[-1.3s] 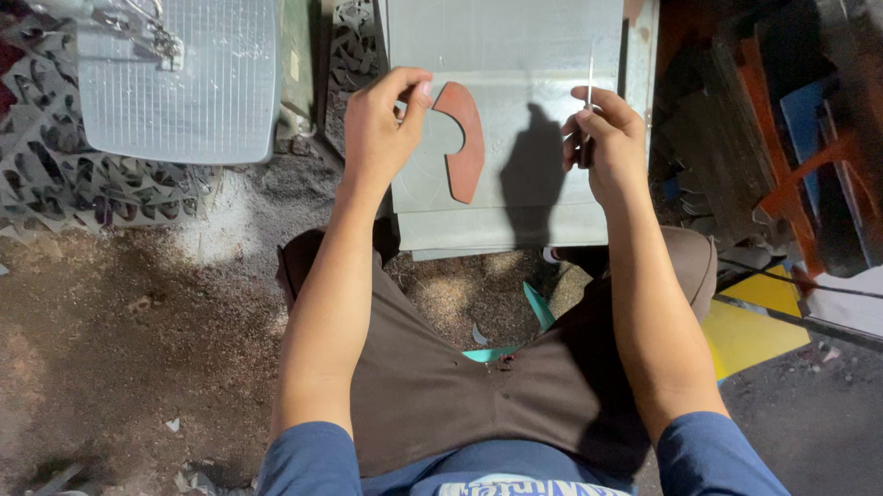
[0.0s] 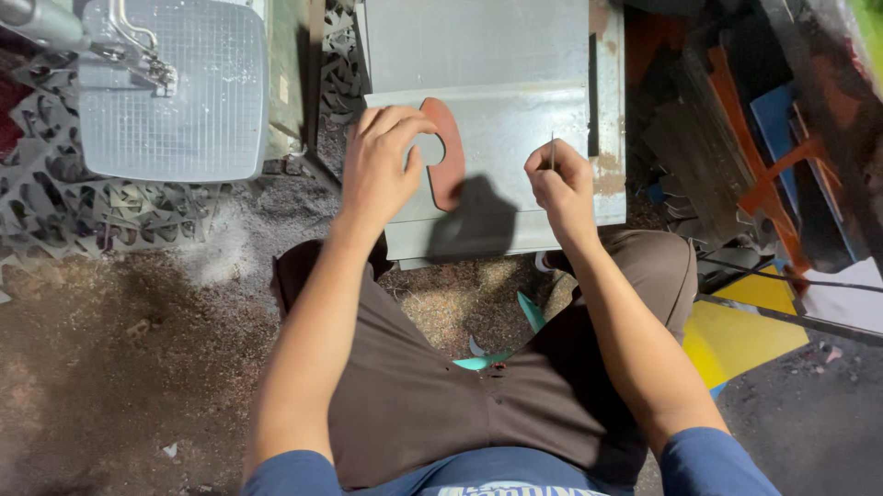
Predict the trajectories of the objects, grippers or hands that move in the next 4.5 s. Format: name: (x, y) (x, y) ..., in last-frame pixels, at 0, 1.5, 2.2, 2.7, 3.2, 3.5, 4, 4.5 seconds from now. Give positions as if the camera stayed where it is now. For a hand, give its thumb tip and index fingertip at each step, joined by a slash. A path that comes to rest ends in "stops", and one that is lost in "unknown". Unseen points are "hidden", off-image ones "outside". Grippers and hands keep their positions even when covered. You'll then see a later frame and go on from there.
wooden-handled awl: (552, 163) (462, 169) stops
left hand: (410, 149)/(422, 128) (380, 146)/(409, 90) (405, 153)/(416, 96) (402, 151)/(416, 98) (412, 158)/(417, 111) (428, 162)/(419, 120) (437, 195)/(424, 115) (435, 195)/(425, 115)
right hand: (539, 172)/(534, 173) (457, 200)/(455, 157) (455, 204)/(456, 157) stops

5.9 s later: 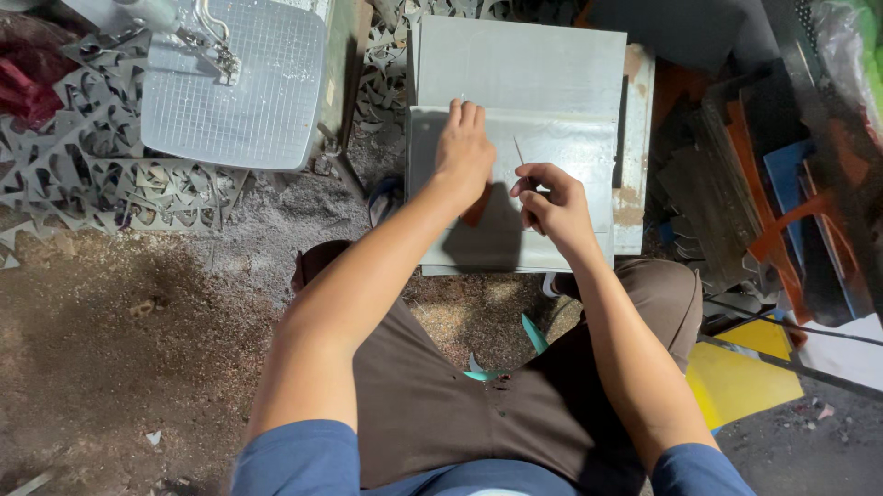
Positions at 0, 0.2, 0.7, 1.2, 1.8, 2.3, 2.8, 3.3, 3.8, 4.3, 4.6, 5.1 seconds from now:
wooden-handled awl: (527, 179) (545, 181) (475, 247) (461, 244) (461, 241) (458, 240) (461, 256) (469, 268) (487, 267) (498, 269) (503, 269) (508, 262)
left hand: (472, 179)/(468, 145) (476, 164)/(477, 143) (467, 169)/(474, 134) (474, 153)/(478, 127) (473, 153)/(479, 127) (472, 160)/(480, 126) (465, 173)/(475, 128) (456, 186)/(470, 130) stops
right hand: (523, 194)/(517, 170) (543, 207)/(536, 157) (465, 241)/(472, 231) (453, 227)/(460, 220) (453, 227)/(460, 216) (455, 230)/(460, 215) (455, 243)/(464, 242) (463, 269)/(468, 259) (477, 260)/(483, 260) (491, 262)/(495, 262) (494, 263)/(496, 259) (497, 257)/(498, 253)

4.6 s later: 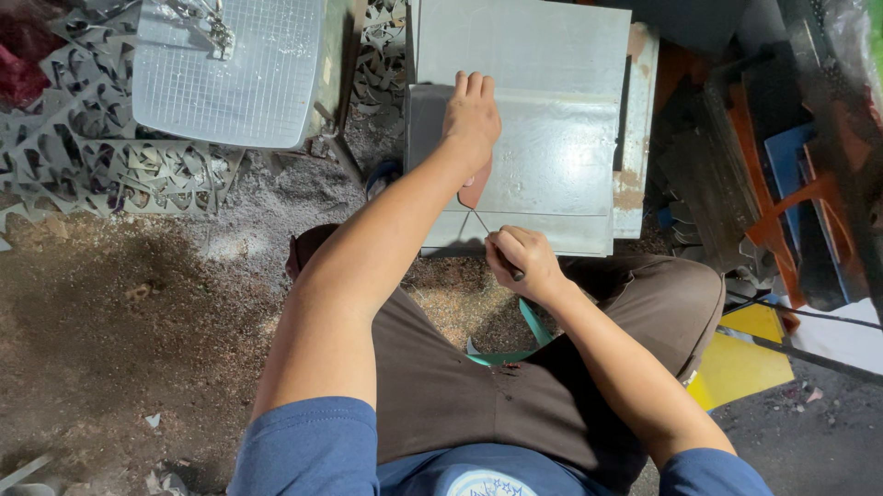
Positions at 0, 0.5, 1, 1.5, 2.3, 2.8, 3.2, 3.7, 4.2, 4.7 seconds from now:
wooden-handled awl: (501, 254) (506, 246) (570, 197) (502, 163) (483, 157) (484, 157) (485, 161) (478, 168) (458, 163) (466, 149)
left hand: (452, 178)/(465, 115) (452, 175)/(465, 116) (474, 148)/(477, 107) (456, 173)/(459, 99) (463, 178)/(465, 106) (446, 159)/(465, 110) (465, 181)/(466, 106) (458, 174)/(463, 105) (449, 155)/(459, 105) (458, 162)/(459, 106)
right hand: (492, 248)/(493, 243) (495, 242)/(496, 237) (554, 184)/(555, 191) (485, 155)/(491, 151) (469, 150)/(474, 144) (468, 149)/(475, 144) (471, 151)/(477, 147) (471, 162)/(482, 164) (455, 164)/(464, 155) (453, 151)/(463, 153)

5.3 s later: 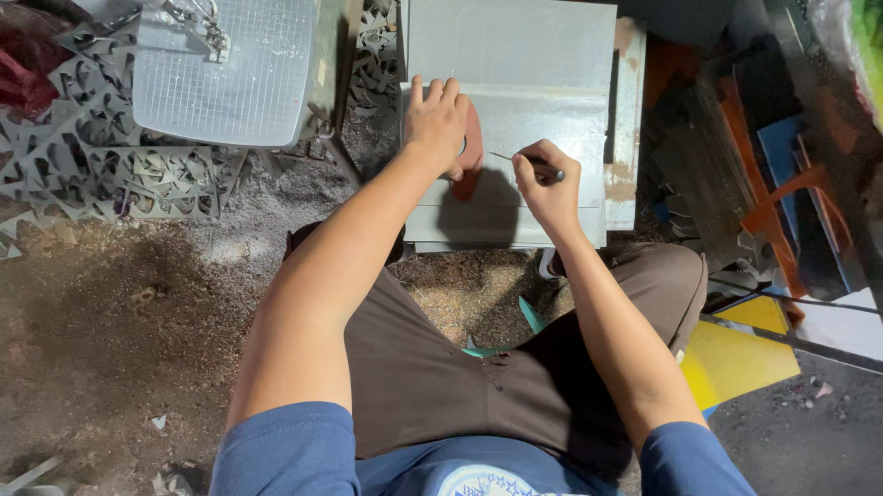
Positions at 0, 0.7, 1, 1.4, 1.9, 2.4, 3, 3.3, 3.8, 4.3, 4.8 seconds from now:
wooden-handled awl: (533, 165) (519, 175) (517, 186) (530, 184) (573, 154) (570, 154) (470, 48) (459, 46) (461, 50) (460, 45) (476, 38)
left hand: (454, 177)/(453, 99) (449, 169)/(452, 104) (449, 166)/(450, 96) (451, 164)/(451, 98) (453, 155)/(457, 117) (451, 157)/(460, 118) (452, 155)/(467, 110) (452, 161)/(469, 109) (451, 156)/(466, 107) (455, 154)/(465, 111) (466, 155)/(469, 112)
right hand: (517, 156)/(515, 162) (504, 165)/(505, 170) (503, 175)/(505, 180) (515, 171)/(514, 180) (562, 137)/(560, 148) (558, 138)/(557, 149) (459, 56)/(467, 63) (450, 65)/(460, 72) (452, 66)/(461, 72) (454, 55)/(462, 59) (474, 49)/(487, 58)

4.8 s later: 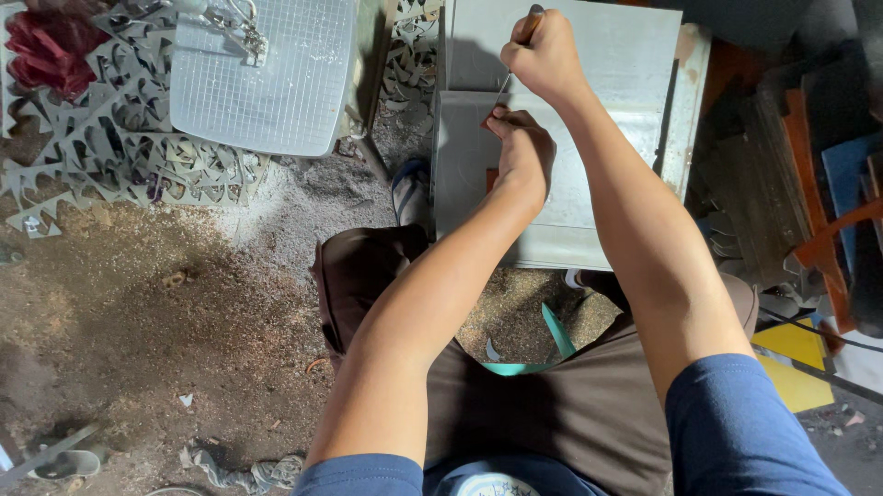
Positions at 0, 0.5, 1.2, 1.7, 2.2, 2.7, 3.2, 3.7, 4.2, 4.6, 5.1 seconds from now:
wooden-handled awl: (521, 41) (529, 41) (537, 41) (557, 77) (558, 74) (563, 84) (565, 119) (564, 164) (559, 190) (555, 201) (534, 231)
left hand: (501, 162)/(507, 117) (507, 164)/(511, 122) (511, 164)/(512, 129) (505, 147)/(506, 128) (493, 142)/(496, 132) (492, 140)/(497, 127) (491, 131)/(490, 110) (490, 139)/(489, 122) (483, 141)/(486, 119) (485, 131)/(484, 109) (484, 131)/(484, 108)
right hand: (518, 53)/(531, 63) (522, 52)/(531, 63) (526, 51)/(529, 61) (540, 69)/(542, 82) (542, 65)/(543, 80) (546, 75)/(547, 89) (551, 102)/(552, 119) (551, 146)/(549, 158) (548, 172)/(545, 181) (544, 181)/(541, 190) (524, 210)/(521, 218)

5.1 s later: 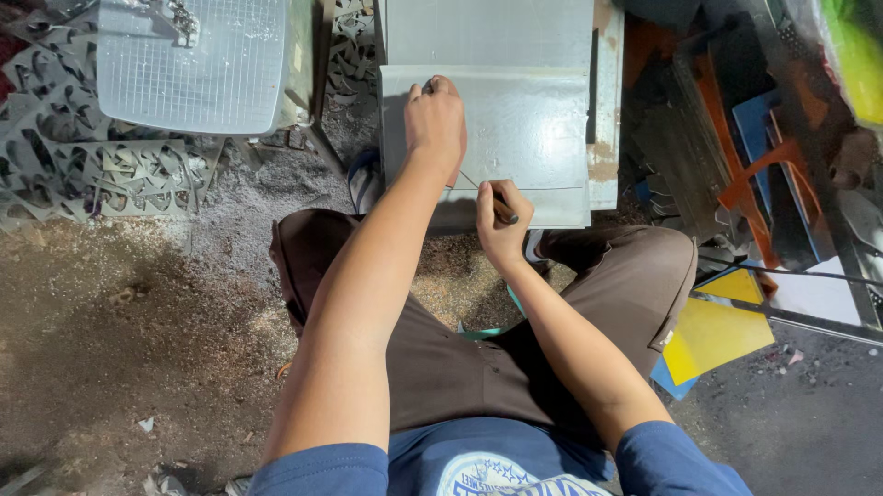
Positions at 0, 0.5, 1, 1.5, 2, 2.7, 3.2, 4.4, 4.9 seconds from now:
reddish-brown curved template: (459, 154) (459, 154) (459, 154) (457, 127) (485, 105) (495, 123) (535, 107) (494, 115) (494, 115)
wooden-handled awl: (495, 204) (485, 217) (502, 232) (606, 129) (580, 124) (526, 135) (553, 146) (507, 149) (508, 149)
left hand: (440, 113)/(437, 90) (437, 110)/(435, 87) (437, 109)/(436, 87) (430, 129)/(439, 90) (472, 159)/(466, 131) (420, 95)/(434, 62) (414, 84)/(419, 64) (441, 107)/(470, 82) (440, 109)/(464, 86)
right hand: (484, 184)/(482, 193) (475, 197)/(477, 204) (482, 205)/(481, 215) (593, 108)/(596, 95) (568, 115)/(566, 103) (505, 156)/(515, 115) (539, 129)/(545, 129) (490, 167)/(499, 121) (495, 169)/(501, 121)

